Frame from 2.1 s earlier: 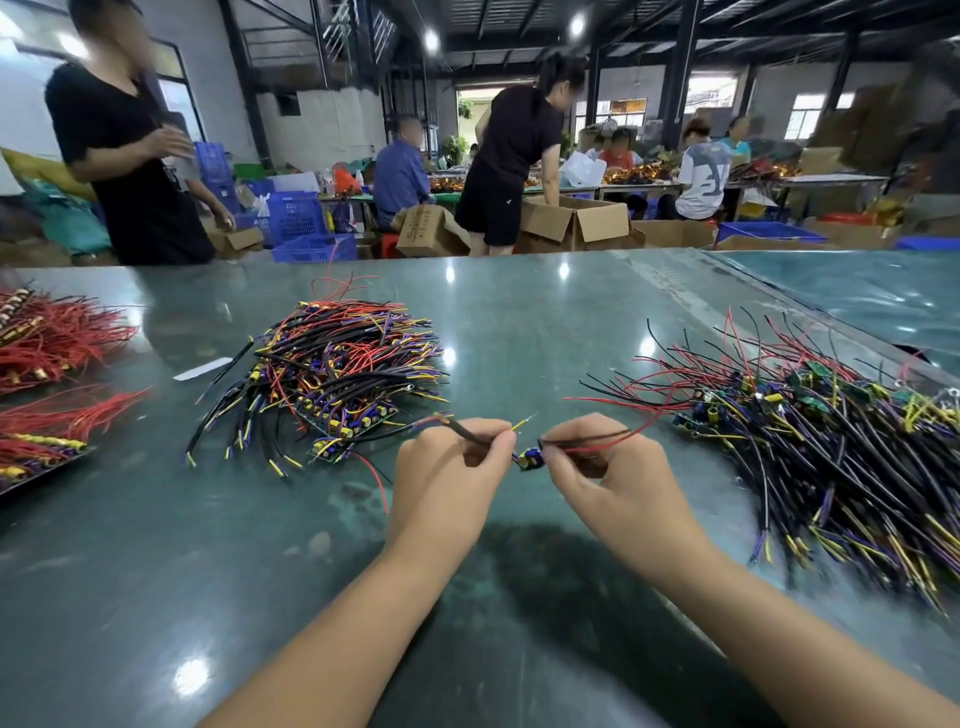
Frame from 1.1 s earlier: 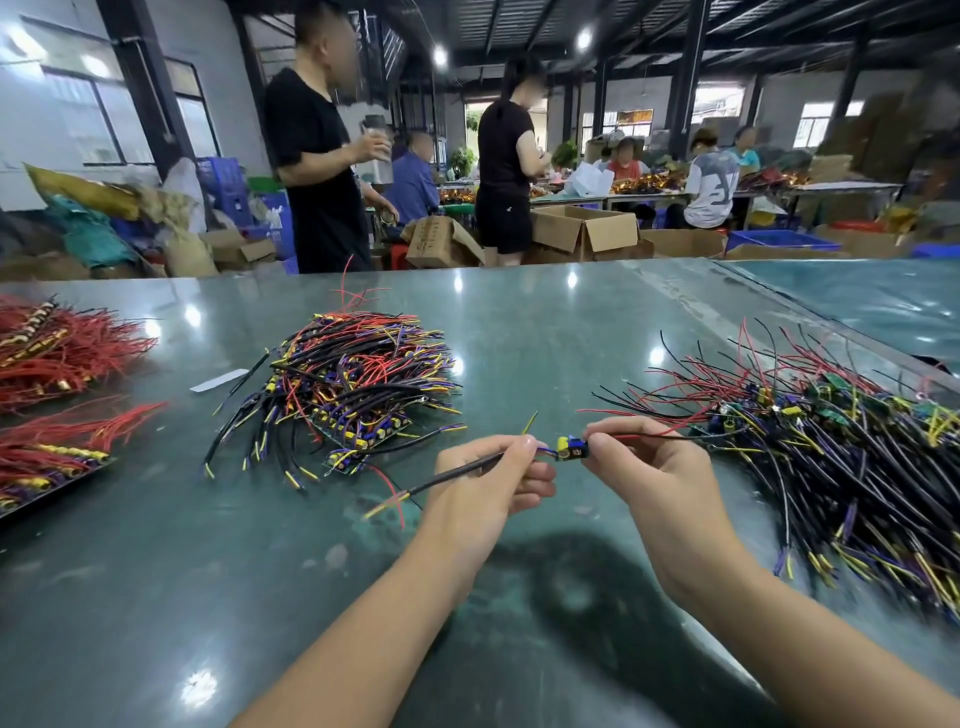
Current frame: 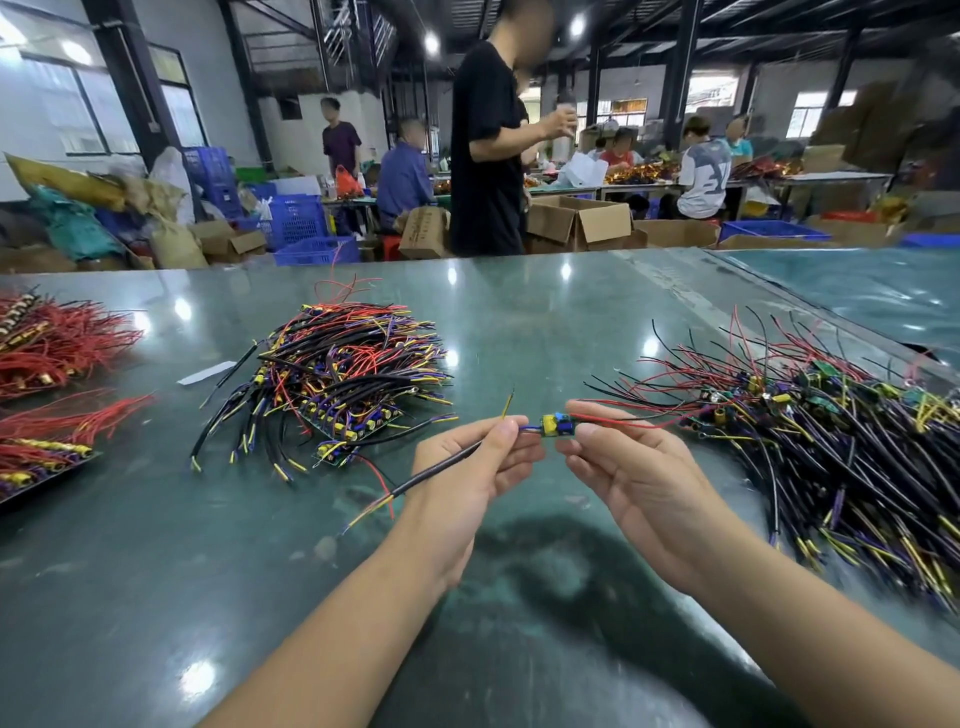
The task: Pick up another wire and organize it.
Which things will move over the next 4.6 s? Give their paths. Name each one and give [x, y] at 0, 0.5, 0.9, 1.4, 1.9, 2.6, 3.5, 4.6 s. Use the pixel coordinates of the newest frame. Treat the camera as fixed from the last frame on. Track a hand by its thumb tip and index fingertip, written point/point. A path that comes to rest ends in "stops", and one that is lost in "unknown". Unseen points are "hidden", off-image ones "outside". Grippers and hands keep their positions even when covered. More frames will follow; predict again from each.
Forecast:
small circuit board with black and red wires: [555, 425] [554, 421] [538, 433] [543, 432] [551, 445] [536, 437] [568, 430] [662, 400]
left hand: [513, 423]/[534, 420] [510, 419]/[535, 417] [519, 429]/[542, 426] [531, 435]/[539, 431] [547, 453]/[543, 440] [531, 443]/[528, 432] [508, 409]/[546, 438] [530, 441]/[571, 487]
right hand: [577, 429]/[566, 407] [583, 419]/[564, 394] [567, 426]/[547, 404] [567, 431]/[559, 412] [657, 382]/[632, 401] [709, 363]/[657, 395] [589, 434]/[575, 421] [671, 388]/[659, 379]

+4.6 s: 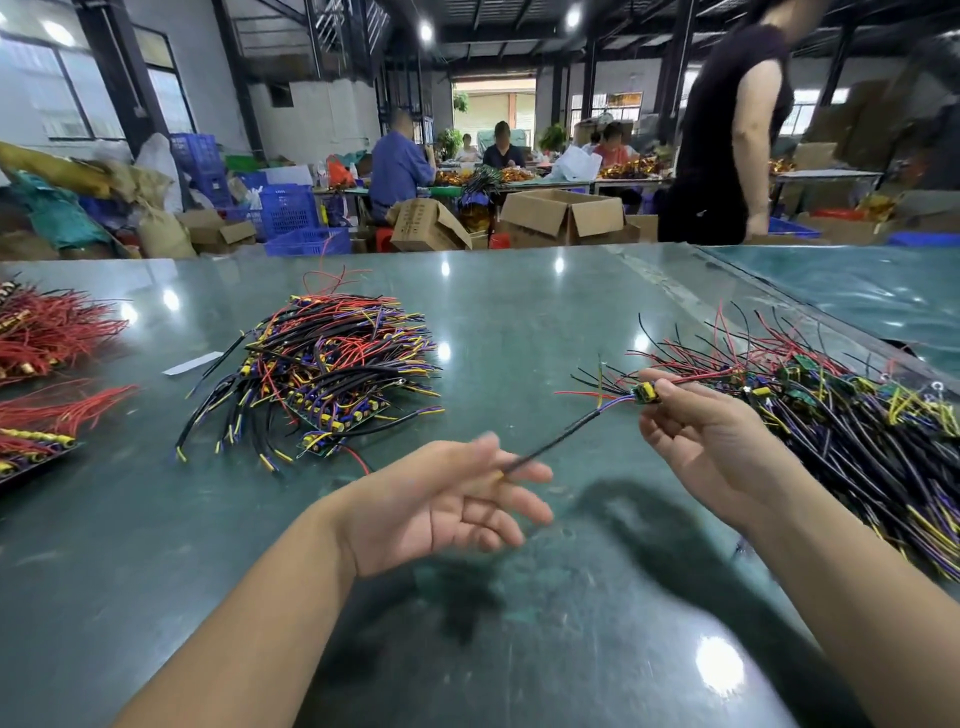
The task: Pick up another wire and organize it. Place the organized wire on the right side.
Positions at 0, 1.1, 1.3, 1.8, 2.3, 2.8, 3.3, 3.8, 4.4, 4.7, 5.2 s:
small circuit board with black and red wires: [643, 393] [575, 428] [571, 429] [569, 427] [571, 428] [571, 420] [683, 359] hidden hidden hidden hidden
small circuit board with black and red wires: [319, 443] [319, 443] [319, 443] [319, 443] [319, 443] [319, 443] [319, 443] [335, 444] [353, 445] [361, 446] [349, 458]
left hand: [509, 432]/[551, 478] [516, 463]/[551, 433] [504, 469]/[547, 437] [515, 460]/[553, 438] [525, 456]/[545, 453] [521, 440]/[535, 437] [520, 445]/[535, 401] [390, 374]/[413, 350] [391, 454]/[409, 437] [352, 438]/[380, 418] [338, 460]/[346, 432]
right hand: [652, 382]/[640, 373] [583, 414]/[572, 407] [578, 415]/[567, 407] [579, 414]/[568, 404] [582, 419]/[571, 407] [585, 416]/[564, 398] [693, 342]/[693, 324] [746, 320]/[736, 296] [590, 449]/[565, 427] [579, 459]/[549, 446] [574, 459]/[546, 450]

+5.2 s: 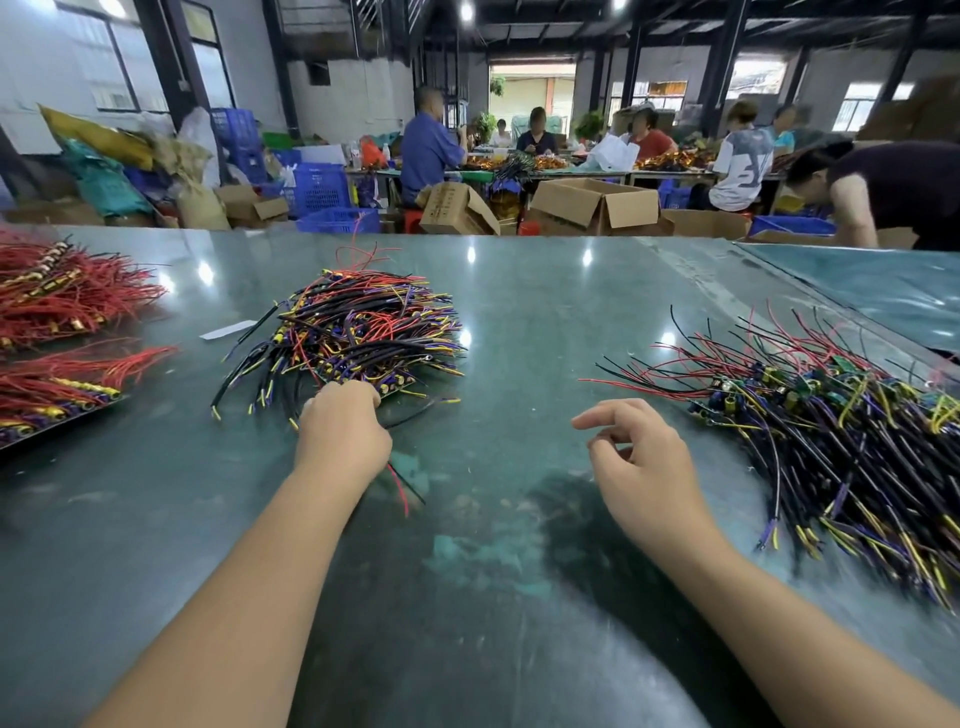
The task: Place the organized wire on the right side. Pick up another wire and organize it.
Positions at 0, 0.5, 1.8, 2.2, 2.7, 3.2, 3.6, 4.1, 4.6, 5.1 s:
small circuit board with black and red wires: [375, 426] [409, 443] [555, 423] [574, 416] [559, 402] [561, 397] [575, 398] [573, 404] [572, 407] [557, 402]
left hand: [364, 428]/[373, 402] [418, 436]/[415, 452] [538, 406]/[537, 410] [555, 431]/[550, 425] [513, 395]/[506, 391] [504, 383]/[504, 383] [515, 399]/[521, 397] [519, 412]/[515, 393] [521, 421]/[518, 407] [517, 396]/[517, 382]
right hand: [598, 442]/[570, 431] [597, 443]/[570, 433] [564, 409]/[561, 418] [584, 403]/[587, 401] [586, 397]/[587, 401] [594, 393]/[592, 396] [607, 389]/[605, 388] [603, 394]/[607, 395] [600, 396]/[608, 398] [590, 400]/[593, 399]

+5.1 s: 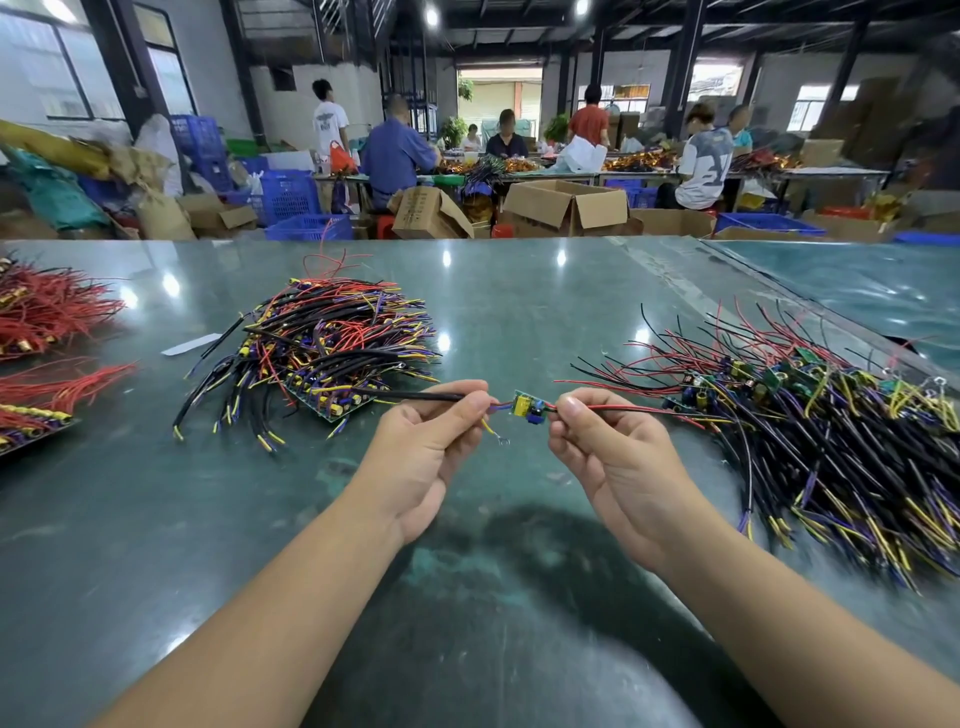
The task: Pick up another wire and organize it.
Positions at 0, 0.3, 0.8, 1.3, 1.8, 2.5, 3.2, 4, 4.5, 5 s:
small circuit board with black and red wires: [530, 407] [517, 401] [517, 405] [527, 398] [521, 404] [554, 420] [545, 423] [569, 429] stops
left hand: [490, 403]/[490, 388] [482, 393]/[474, 380] [485, 386]/[496, 388] [496, 399]/[497, 386] [495, 389]/[496, 390] [419, 351]/[437, 354] [355, 356]/[406, 370] [476, 371]/[490, 370] [524, 427]/[536, 428] [516, 419]/[530, 429]
right hand: [564, 403]/[566, 402] [557, 404]/[554, 399] [554, 409]/[543, 410] [564, 396]/[555, 406] [531, 417]/[534, 396] [556, 417]/[561, 415] [542, 422]/[549, 420] [571, 433]/[573, 429] [542, 454]/[552, 408] [542, 437]/[539, 400]

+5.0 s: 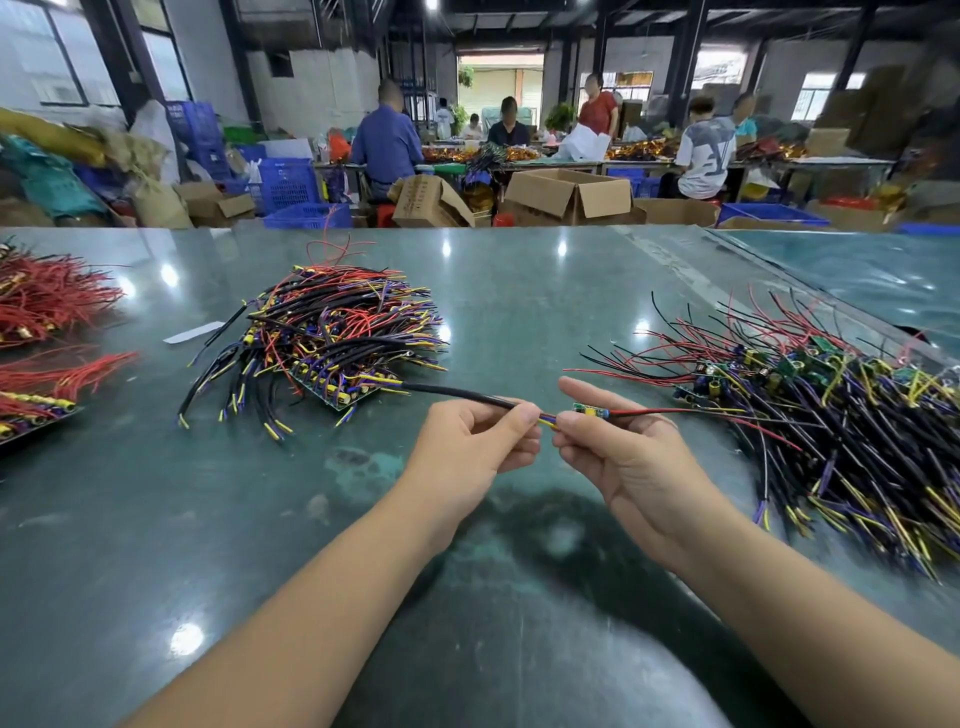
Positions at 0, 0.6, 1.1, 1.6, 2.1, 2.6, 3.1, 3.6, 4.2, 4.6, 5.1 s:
small circuit board with black and red wires: [588, 414] [581, 404] [558, 419] [555, 414] [550, 416] [551, 403] [528, 392] [485, 368] [543, 408] [558, 421] [554, 418]
left hand: [530, 407]/[544, 417] [526, 390]/[544, 409] [522, 401]/[525, 405] [534, 410]/[529, 391] [540, 418]/[539, 411] [536, 401]/[536, 395] [517, 392]/[517, 386] [472, 371]/[472, 363] [529, 406]/[532, 400] [544, 415]/[548, 416] [554, 416]/[543, 414]
right hand: [557, 425]/[553, 387] [565, 413]/[562, 390] [569, 398]/[534, 398] [570, 394]/[550, 419] [558, 404]/[540, 420] [573, 393]/[550, 405] [639, 377]/[620, 380] [690, 367]/[674, 383] [569, 394]/[543, 401] [582, 388]/[558, 421] [572, 392]/[568, 442]

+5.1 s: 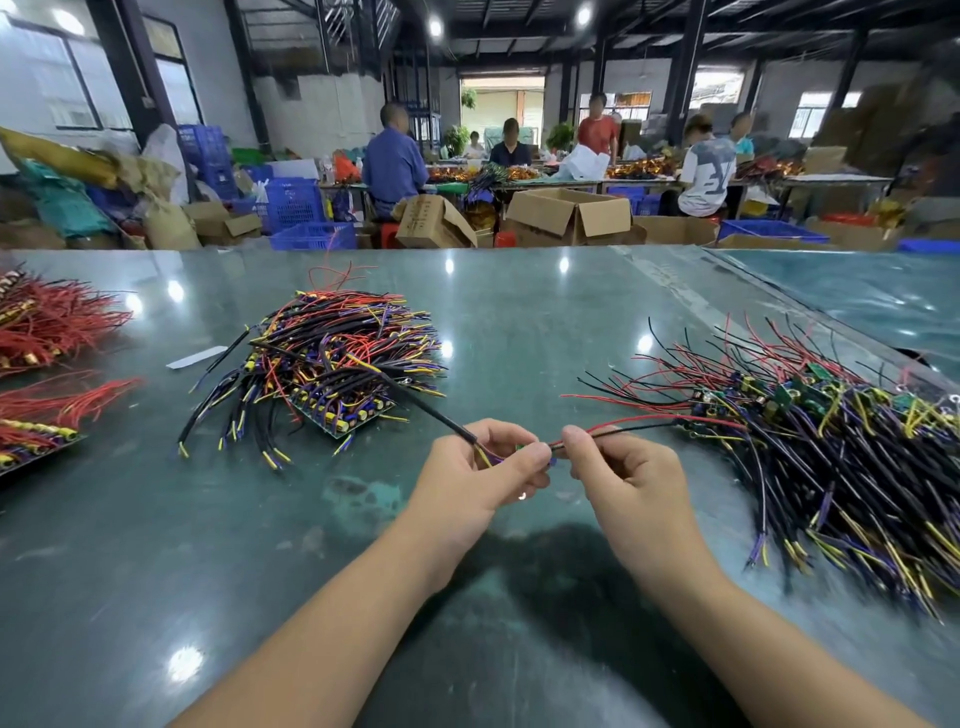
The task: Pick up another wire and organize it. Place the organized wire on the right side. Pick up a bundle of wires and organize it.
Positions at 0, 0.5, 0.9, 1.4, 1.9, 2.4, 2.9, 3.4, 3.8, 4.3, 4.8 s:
small circuit board with black and red wires: [549, 452] [548, 462] [507, 434] [599, 450] [827, 319] hidden hidden hidden hidden hidden hidden
bundle of wired circuit boards: [341, 396] [341, 396] [341, 396] [341, 396] [341, 396] [352, 388] [402, 392] [525, 406] [519, 419] [520, 431] [516, 449]
left hand: [548, 450]/[538, 447] [548, 457]/[539, 453] [507, 433]/[500, 428] [581, 516]/[564, 406] [365, 411]/[348, 367] [350, 404]/[327, 390] [379, 406]/[367, 387] [508, 453]/[514, 408] [505, 413]/[525, 407] [506, 441]/[526, 424] [520, 447]/[546, 426]
right hand: [567, 426]/[563, 475] [641, 394]/[615, 406] [778, 397]/[732, 405] [601, 417]/[579, 413] [808, 311]/[812, 328] [557, 459]/[540, 443] [551, 476]/[524, 469] [563, 408]/[545, 415] [544, 436]/[545, 403] [566, 431]/[546, 432] [583, 441]/[563, 444]

